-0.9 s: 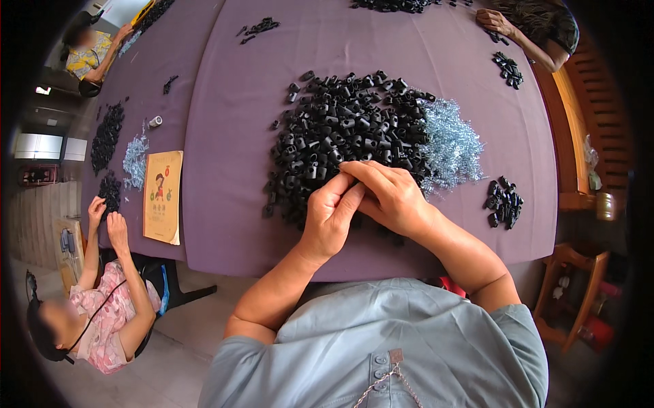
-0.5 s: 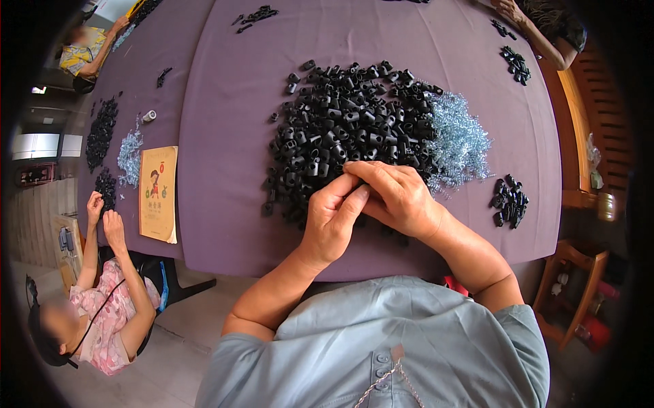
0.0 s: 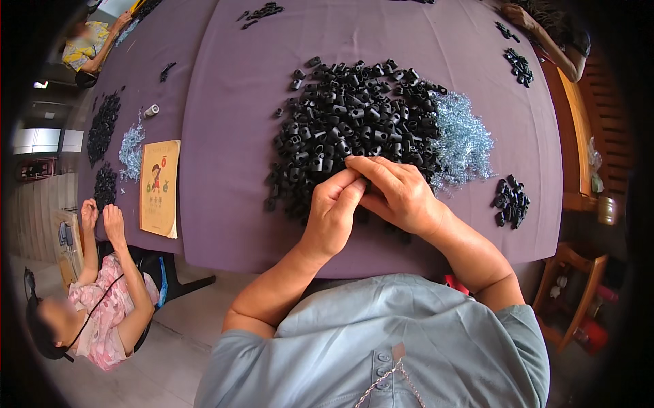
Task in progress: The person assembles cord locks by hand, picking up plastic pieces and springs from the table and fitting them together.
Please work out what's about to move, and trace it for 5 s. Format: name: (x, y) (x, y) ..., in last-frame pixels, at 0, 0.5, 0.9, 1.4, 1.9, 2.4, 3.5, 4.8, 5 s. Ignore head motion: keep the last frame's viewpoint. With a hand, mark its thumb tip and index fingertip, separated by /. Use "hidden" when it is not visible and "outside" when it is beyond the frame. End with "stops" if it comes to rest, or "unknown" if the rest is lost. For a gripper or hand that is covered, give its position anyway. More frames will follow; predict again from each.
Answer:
small pile of assembled black cord locks: (512, 202) (512, 202) (512, 202) (512, 202) (519, 197) (510, 177) (525, 198) (531, 206) (531, 206)
left hand: (360, 178)/(377, 172) (366, 177)/(378, 173) (369, 176)/(380, 172) (343, 165)/(366, 165) (368, 173)/(378, 171) (403, 240)/(415, 225) (395, 210)/(406, 202) (384, 187)/(385, 173) (391, 194)/(392, 179)
right hand: (358, 195)/(353, 158) (360, 194)/(355, 157) (358, 193)/(354, 158) (391, 185)/(405, 163) (490, 198)/(493, 188) (504, 181)/(512, 165) (512, 185)/(520, 176) (432, 185)/(429, 175) (423, 193)/(422, 181)

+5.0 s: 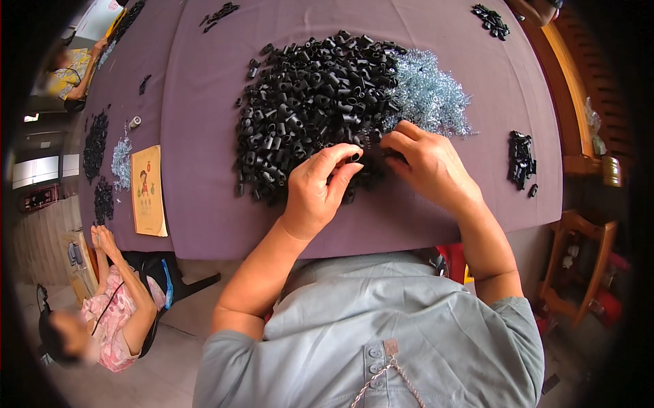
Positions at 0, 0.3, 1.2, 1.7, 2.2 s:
black plastic cord lock barrel: (353, 157) (353, 158) (362, 164) (369, 181) (348, 150)
small metal spring: hidden (379, 147) (371, 156) (361, 152) (351, 148)
left hand: (356, 163)/(353, 146) (358, 163)/(355, 146) (361, 170)/(364, 156) (370, 185)/(373, 173) (347, 156)/(347, 144)
right hand: (395, 159)/(390, 146) (392, 156)/(390, 143) (389, 164)/(375, 149) (382, 178)/(372, 150) (389, 174)/(386, 164)

